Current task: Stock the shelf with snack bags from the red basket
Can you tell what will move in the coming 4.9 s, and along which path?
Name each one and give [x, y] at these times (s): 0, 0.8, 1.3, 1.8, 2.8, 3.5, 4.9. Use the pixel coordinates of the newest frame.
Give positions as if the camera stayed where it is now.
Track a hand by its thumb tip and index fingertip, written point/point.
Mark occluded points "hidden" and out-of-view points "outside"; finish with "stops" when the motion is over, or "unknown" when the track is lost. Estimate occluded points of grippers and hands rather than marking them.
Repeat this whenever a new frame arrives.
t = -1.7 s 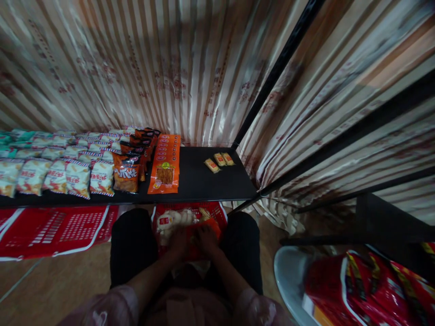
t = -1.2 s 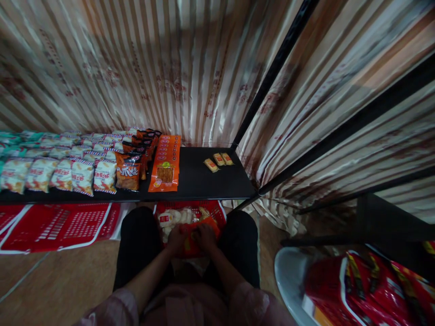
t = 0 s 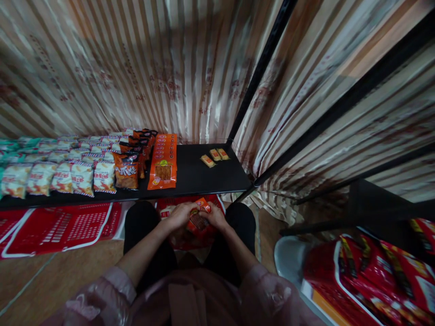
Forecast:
orange spicy-strip snack packet: [198, 218] [195, 210] [197, 206] [197, 204] [196, 200] [198, 198] [186, 195]
left hand: [190, 212]/[201, 211] [182, 198]/[191, 196] [185, 198]/[189, 193] [185, 197]/[184, 190] [183, 193]/[180, 188] [194, 191]/[190, 187] [182, 192]/[187, 193]
right hand: [201, 214]/[203, 208] [203, 201]/[202, 207] [208, 197]/[203, 200] [208, 196]/[200, 198] [203, 203]/[201, 195] [202, 201]/[201, 192] [185, 206]/[187, 193]

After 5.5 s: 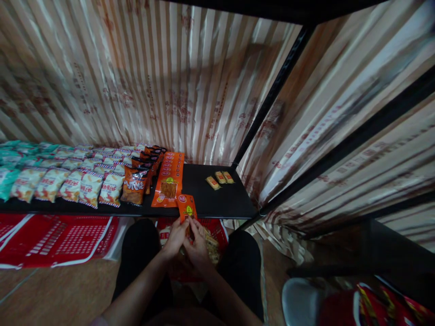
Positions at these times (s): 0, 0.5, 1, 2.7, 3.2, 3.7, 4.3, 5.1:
orange spicy-strip snack packet: [189, 221] [187, 227] [185, 231] [168, 207] [169, 199] [170, 196] [169, 195] [171, 193]
left hand: [190, 218]/[191, 219] [185, 217]/[187, 218] [183, 219]/[185, 218] [162, 201]/[162, 197] [159, 195]/[160, 189] [160, 191]/[159, 186] [161, 194]/[159, 188] [176, 186]/[178, 178]
right hand: [184, 236]/[187, 219] [199, 222]/[200, 217] [194, 219]/[195, 220] [180, 200]/[181, 197] [179, 192]/[181, 188] [179, 189]/[181, 183] stops

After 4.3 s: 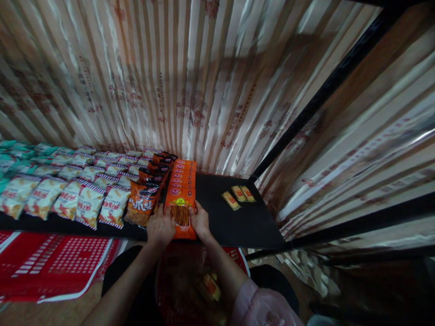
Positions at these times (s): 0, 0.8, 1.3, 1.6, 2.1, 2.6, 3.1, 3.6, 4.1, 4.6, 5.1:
left hand: [172, 217]/[169, 207] [188, 205]/[190, 194] [187, 203]/[191, 193] [188, 204]/[191, 194] [189, 204]/[191, 194] [189, 204]/[191, 194] [190, 203]/[191, 193] [191, 197]/[191, 187] stops
right hand: [192, 207]/[194, 200] [193, 206]/[195, 200] [192, 206]/[195, 201] [192, 207]/[195, 202] [193, 208]/[194, 202] [198, 202]/[197, 195] stops

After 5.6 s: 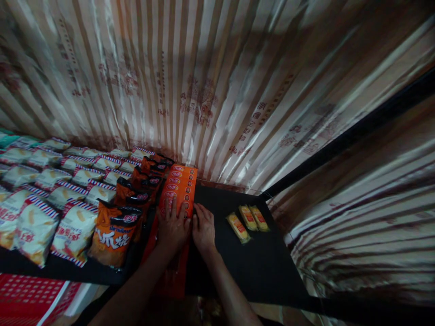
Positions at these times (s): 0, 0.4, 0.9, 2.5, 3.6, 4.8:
left hand: [188, 218]/[185, 203] [188, 218]/[185, 203] [188, 218]/[185, 203] [185, 218]/[183, 204] [179, 235]/[180, 225] [176, 233]/[178, 224]
right hand: [197, 216]/[193, 205] [196, 201]/[195, 193] [193, 202]/[193, 194] [192, 202]/[192, 194] unknown

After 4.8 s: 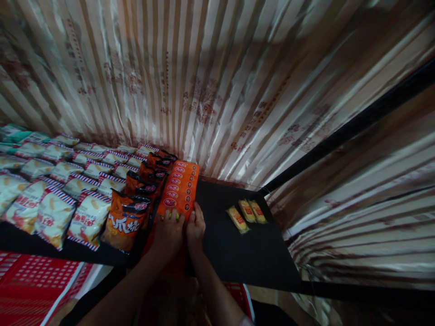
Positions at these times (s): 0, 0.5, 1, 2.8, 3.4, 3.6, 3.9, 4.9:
orange spicy-strip snack packet: [169, 238] [168, 236] [168, 235] [167, 235] [167, 236] [167, 236] [168, 233] [180, 224]
left hand: [181, 223]/[183, 215] [182, 223]/[183, 214] [180, 223]/[183, 214] [180, 224]/[182, 214] [180, 223]/[180, 213] [182, 222]/[180, 212] [181, 210]/[181, 201] [192, 166]/[193, 166]
right hand: [194, 212]/[193, 203] [203, 205]/[200, 199] [200, 202]/[195, 197] [206, 189]/[199, 185] [205, 200]/[197, 194] [202, 192]/[197, 188] [199, 184]/[198, 180] [200, 169]/[198, 169]

